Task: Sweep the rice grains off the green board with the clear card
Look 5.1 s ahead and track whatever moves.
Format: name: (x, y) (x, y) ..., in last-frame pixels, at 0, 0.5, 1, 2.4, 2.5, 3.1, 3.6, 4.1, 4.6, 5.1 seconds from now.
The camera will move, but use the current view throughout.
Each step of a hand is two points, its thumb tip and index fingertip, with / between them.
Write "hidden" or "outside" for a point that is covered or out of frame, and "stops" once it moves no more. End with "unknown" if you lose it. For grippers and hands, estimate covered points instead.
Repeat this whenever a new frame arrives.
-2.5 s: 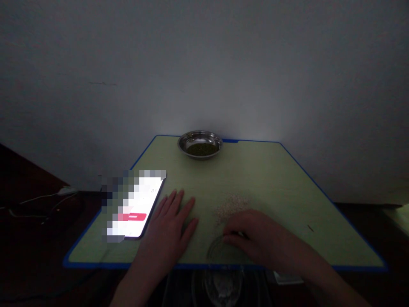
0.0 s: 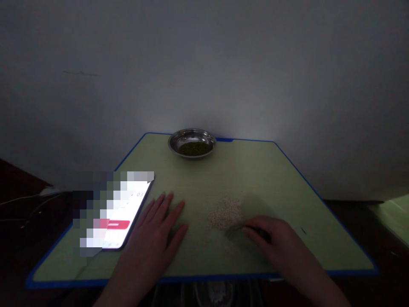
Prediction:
clear semicircular plastic card: (247, 239) (233, 245) (230, 250) (241, 255) (240, 247) (215, 226) (204, 242) (207, 257) (214, 262) (220, 263)
pile of white rice grains: (226, 214) (226, 215) (225, 214) (226, 216) (226, 216) (218, 223) (222, 214) (226, 206) (225, 209) (223, 211)
right hand: (244, 228)/(241, 236) (233, 233)/(229, 241) (229, 236)/(231, 251) (242, 244)/(240, 258) (241, 236)/(238, 250) (213, 215)/(214, 222) (197, 233)/(200, 235) (199, 244)/(201, 247) (205, 254)/(203, 258) (209, 256)/(206, 259)

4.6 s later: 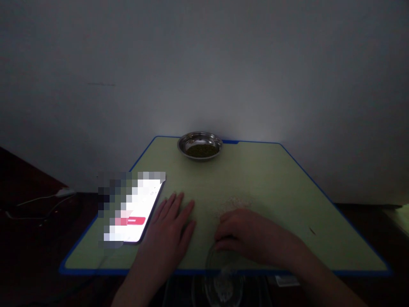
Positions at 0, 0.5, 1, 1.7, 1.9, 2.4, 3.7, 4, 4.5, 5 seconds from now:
clear semicircular plastic card: (225, 257) (230, 258) (233, 259) (237, 250) (236, 252) (238, 257) (259, 241) (268, 239) (261, 258) (264, 262)
pile of white rice grains: (234, 207) (232, 210) (232, 209) (233, 210) (233, 211) (235, 211) (232, 219) stops
right hand: (215, 249)/(214, 253) (220, 251)/(217, 254) (222, 253)/(221, 254) (230, 238)/(233, 245) (229, 243)/(232, 248) (232, 245)/(236, 251) (253, 227)/(259, 239) (262, 224)/(269, 238) (252, 245)/(257, 256) (256, 251)/(265, 263)

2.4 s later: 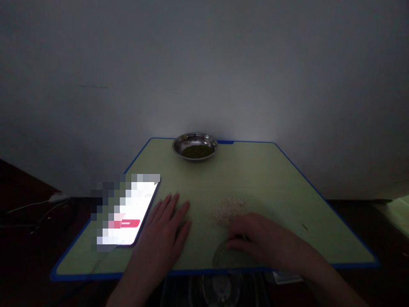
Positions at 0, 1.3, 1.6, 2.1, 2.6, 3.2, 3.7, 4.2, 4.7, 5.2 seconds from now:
clear semicircular plastic card: (233, 256) (254, 240) (262, 237) (255, 256) (259, 260) (239, 250) (242, 254) (244, 245) (227, 237) (222, 240)
pile of white rice grains: (229, 211) (227, 218) (228, 220) (228, 220) (228, 218) (228, 213) (228, 215) (226, 215) (224, 214) (225, 210)
right hand: (227, 244)/(231, 250) (247, 226)/(253, 238) (257, 222)/(264, 236) (246, 243)/(251, 255) (251, 249)/(259, 261) (234, 238)/(237, 247) (235, 245)/(240, 256) (240, 234)/(243, 245) (224, 228)/(227, 234) (218, 231)/(222, 236)

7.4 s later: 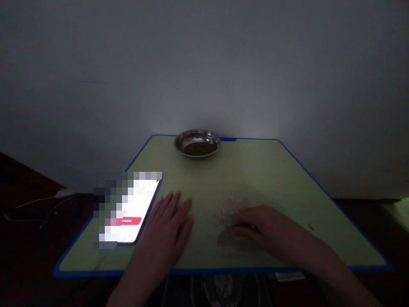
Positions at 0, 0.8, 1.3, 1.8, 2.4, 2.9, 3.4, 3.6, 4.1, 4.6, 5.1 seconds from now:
clear semicircular plastic card: (238, 240) (227, 239) (226, 252) (231, 257) (219, 251) (226, 257) (258, 222) (268, 210) (231, 216) (225, 221) (217, 221)
pile of white rice grains: (231, 211) (229, 207) (231, 208) (230, 209) (230, 206) (230, 209) (230, 214) (230, 214) (228, 219) (227, 225) (226, 226)
right hand: (235, 227)/(237, 237) (224, 229)/(227, 237) (221, 244)/(224, 249) (226, 248)/(232, 254) (214, 243)/(218, 248) (221, 248)/(225, 253) (258, 213)/(260, 225) (268, 201)/(263, 206) (231, 207)/(227, 211) (225, 212)/(223, 217) (216, 212)/(216, 216)

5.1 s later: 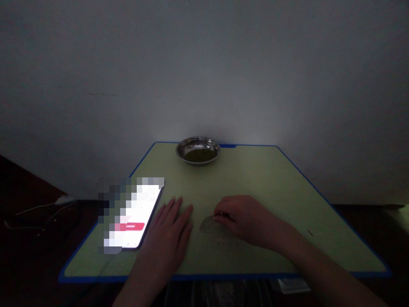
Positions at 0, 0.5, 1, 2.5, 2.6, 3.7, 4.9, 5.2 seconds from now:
clear semicircular plastic card: (218, 227) (218, 232) (204, 258) (260, 224) (257, 225) (240, 248) (240, 260) (245, 255)
pile of white rice grains: (227, 232) (227, 236) (230, 209) (231, 216) stops
right hand: (217, 218)/(217, 222) (220, 224)/(220, 231) (213, 245)/(208, 257) (257, 215)/(256, 223) (256, 215)/(254, 222) (236, 238)/(238, 247) (238, 250)/(238, 260) (242, 246)/(244, 258)

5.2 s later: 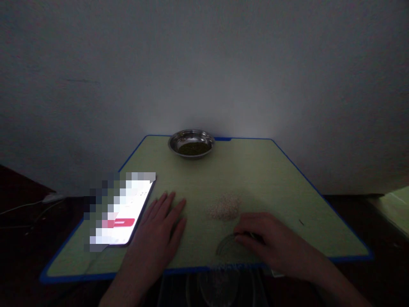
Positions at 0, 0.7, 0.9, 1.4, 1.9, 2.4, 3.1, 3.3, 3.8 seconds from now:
clear semicircular plastic card: (237, 247) (246, 248) (239, 251) (239, 246) (221, 252) (225, 258) (233, 254) (240, 264) (255, 184)
right hand: (235, 238)/(236, 250) (250, 238)/(240, 234) (241, 243)/(233, 240) (240, 234)/(233, 236) (219, 238)/(215, 245) (224, 245)/(220, 256) (230, 243)/(226, 252) (238, 253)/(233, 263) (256, 176)/(255, 183)

